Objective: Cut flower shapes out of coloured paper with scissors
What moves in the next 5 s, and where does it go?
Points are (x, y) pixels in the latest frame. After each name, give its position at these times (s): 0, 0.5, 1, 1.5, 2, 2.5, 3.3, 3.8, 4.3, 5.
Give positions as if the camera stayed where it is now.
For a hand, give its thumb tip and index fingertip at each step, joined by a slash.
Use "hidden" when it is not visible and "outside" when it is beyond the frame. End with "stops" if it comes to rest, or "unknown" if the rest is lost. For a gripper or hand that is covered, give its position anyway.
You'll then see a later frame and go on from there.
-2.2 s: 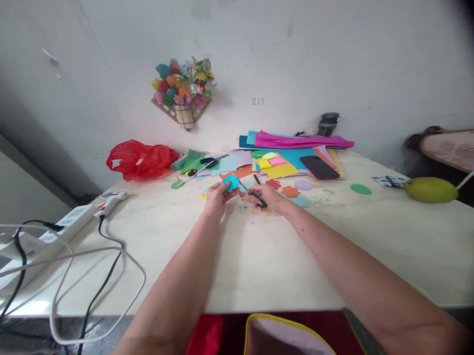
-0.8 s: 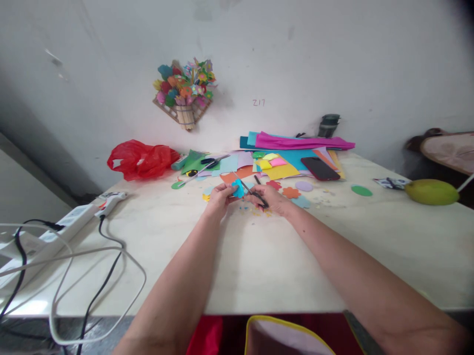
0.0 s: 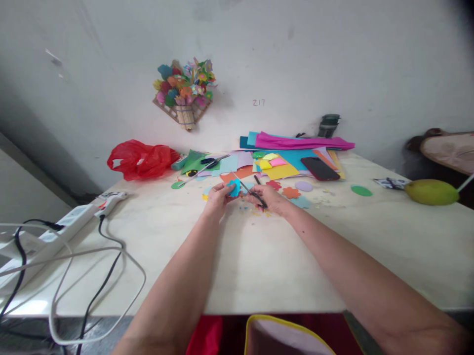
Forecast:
blue paper flower: (233, 188) (232, 188) (230, 186) (241, 192) (244, 191) (247, 186) (249, 185) (238, 184) (251, 196) (245, 189)
black-handled scissors: (251, 193) (251, 193) (254, 191) (259, 184) (258, 184) (268, 177) (264, 177) (261, 179) (264, 181) (268, 179)
left hand: (235, 185)/(231, 189) (234, 185)/(229, 188) (234, 185)/(233, 186) (246, 193)/(243, 192) (247, 191)/(246, 192) (239, 190)/(246, 184) (239, 183)/(241, 177) (241, 187)/(240, 186) (254, 199)/(249, 200) (246, 191)/(244, 190)
right hand: (251, 197)/(248, 198) (247, 199)/(248, 199) (246, 201)/(251, 196) (250, 195)/(253, 185) (254, 192)/(251, 182) (258, 181)/(262, 177) (256, 186)/(260, 177) (254, 191)/(256, 181) (256, 190)/(259, 185) (262, 182)/(261, 178)

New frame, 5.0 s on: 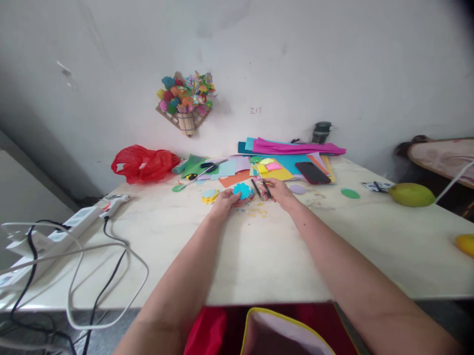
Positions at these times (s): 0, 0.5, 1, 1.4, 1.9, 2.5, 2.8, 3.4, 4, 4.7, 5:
blue paper flower: (242, 191) (244, 195) (245, 193) (244, 193) (241, 191) (234, 186) (241, 189) (235, 186) (232, 186) (231, 187) (236, 187)
black-handled scissors: (264, 182) (256, 182) (256, 182) (255, 183) (253, 184) (255, 185) (254, 184) (253, 187) (255, 189) (256, 190) (256, 186)
left hand: (243, 193)/(242, 193) (245, 198)/(243, 197) (224, 180)/(239, 193) (245, 196)/(238, 198) (244, 194)/(243, 193) (238, 187)/(236, 189) (242, 192)/(242, 193) (239, 190)/(238, 189) (234, 188)/(234, 189) (233, 188)/(230, 190) (234, 190)/(232, 193)
right hand: (258, 186)/(258, 181) (252, 194)/(254, 185) (253, 192)/(255, 183) (252, 193)/(254, 184) (250, 194)/(252, 186) (247, 195)/(252, 188) (247, 194)/(251, 186) (247, 194)/(250, 190) (250, 196)/(252, 194) (252, 197)/(256, 198) (250, 195)/(253, 188)

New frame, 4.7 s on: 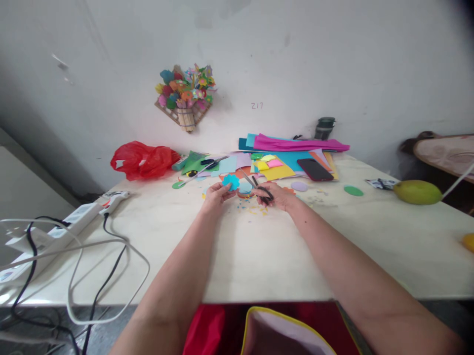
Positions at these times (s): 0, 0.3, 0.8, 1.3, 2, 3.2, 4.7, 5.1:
blue paper flower: (231, 183) (236, 184) (244, 191) (246, 191) (243, 194) (231, 188) stops
left hand: (233, 184)/(230, 187) (234, 187)/(232, 190) (243, 193)/(241, 195) (244, 193)/(244, 188) (245, 194)/(244, 193) (237, 186)/(235, 185) (234, 186)/(235, 185) (233, 187)/(233, 185)
right hand: (252, 194)/(256, 196) (250, 192)/(253, 185) (248, 189)/(253, 183) (253, 188)/(254, 183) (250, 190)/(253, 181) (245, 198)/(251, 201) (246, 203)/(248, 200) (246, 202)/(247, 200)

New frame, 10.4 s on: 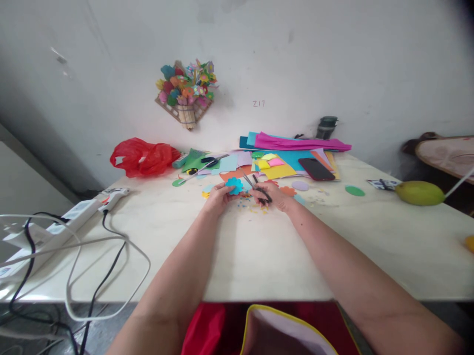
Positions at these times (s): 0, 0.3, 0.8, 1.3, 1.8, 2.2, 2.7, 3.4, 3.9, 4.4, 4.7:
blue paper flower: (234, 186) (239, 190) (242, 193) (234, 183) stops
left hand: (236, 188)/(236, 185) (241, 192)/(242, 190) (245, 195)/(245, 193) (238, 185)/(238, 184) (236, 183)/(235, 181) stops
right hand: (249, 195)/(255, 196) (249, 194)/(252, 187) (250, 192)/(251, 184) (246, 194)/(250, 192) (244, 194)/(249, 197) (243, 194)/(248, 198) (244, 194)/(249, 198) (242, 198)/(248, 197) (242, 198)/(248, 196) (242, 199)/(247, 196) (246, 195)/(250, 192)

